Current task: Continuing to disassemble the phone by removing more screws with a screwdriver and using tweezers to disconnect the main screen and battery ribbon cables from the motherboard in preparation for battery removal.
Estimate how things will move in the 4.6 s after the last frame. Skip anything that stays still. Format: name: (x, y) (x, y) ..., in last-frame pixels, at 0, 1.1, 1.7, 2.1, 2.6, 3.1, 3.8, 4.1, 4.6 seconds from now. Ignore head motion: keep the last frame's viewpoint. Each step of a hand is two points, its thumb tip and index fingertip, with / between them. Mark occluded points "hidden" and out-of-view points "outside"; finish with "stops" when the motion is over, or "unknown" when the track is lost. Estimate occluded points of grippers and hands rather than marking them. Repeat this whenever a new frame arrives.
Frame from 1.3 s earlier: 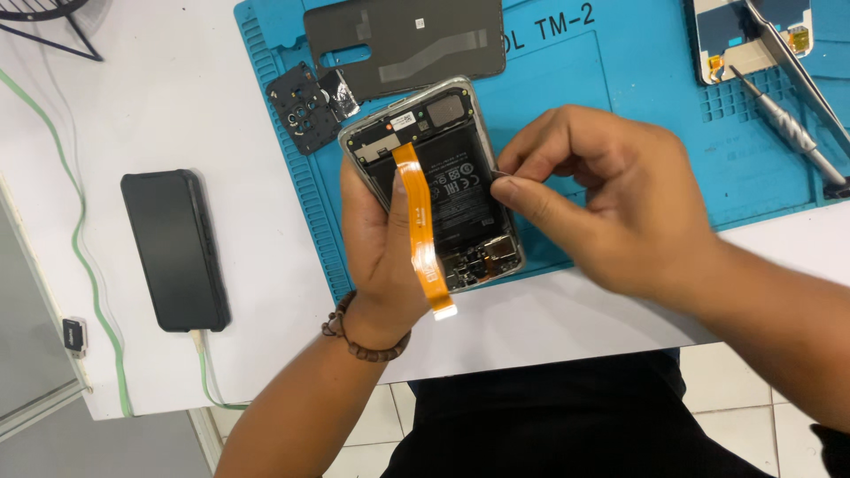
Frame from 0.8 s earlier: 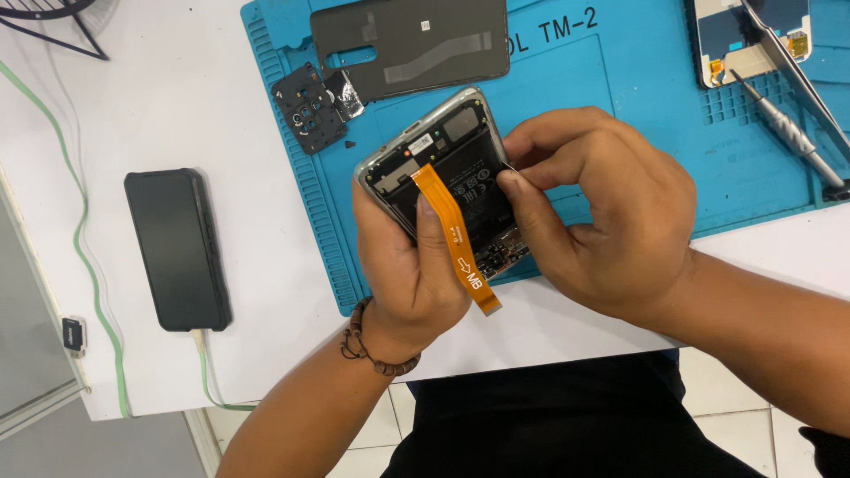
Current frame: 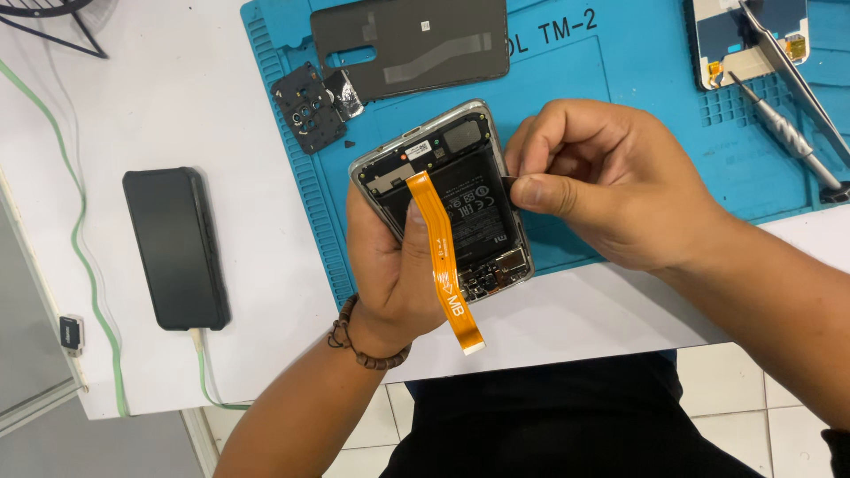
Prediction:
opened phone with orange ribbon cable: (445, 206) (459, 192) (454, 202) (466, 210) (464, 209) (446, 193) (445, 194) (442, 210) (444, 194)
thin metal pry pick: (509, 190) hidden (511, 163) (523, 169) (519, 176) (511, 183) (516, 202) (511, 224) (510, 202)
left hand: (419, 202)/(427, 165) (436, 194)/(438, 153) (430, 201)/(432, 152) (443, 197)/(469, 148) (440, 195)/(466, 140) (422, 187)/(423, 141) (414, 181)/(422, 142) (405, 187)/(417, 140) (410, 166)/(413, 107)
right hand: (518, 193)/(533, 183) (518, 157)/(544, 184) (509, 179)/(516, 151) (529, 181)/(531, 168) (522, 174)/(526, 170) (516, 194)/(553, 207) (516, 226)/(522, 211) (514, 242)/(525, 239) (503, 227)/(515, 221)

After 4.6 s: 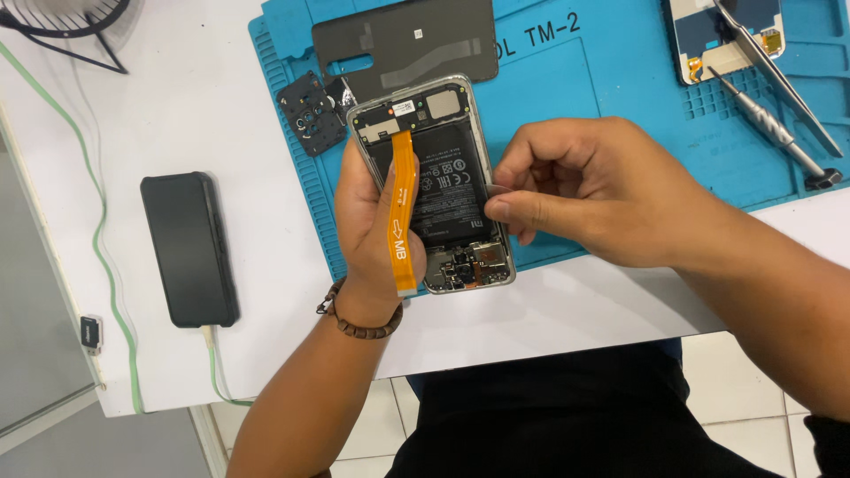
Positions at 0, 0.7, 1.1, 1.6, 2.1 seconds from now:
opened phone with orange ribbon cable: (434, 186) (510, 162) (552, 189) (547, 203) (549, 199)
thin metal pry pick: (498, 193) (554, 178) (555, 236) (539, 247) (539, 247)
left hand: (401, 159)/(404, 105) (534, 226)/(470, 113) (546, 259)/(519, 137) (521, 255)/(541, 175) (551, 255)/(535, 166)
right hand: (492, 216)/(504, 211) (540, 194)/(556, 196) (547, 267)/(589, 245) (597, 231)/(615, 174) (592, 228)/(612, 151)

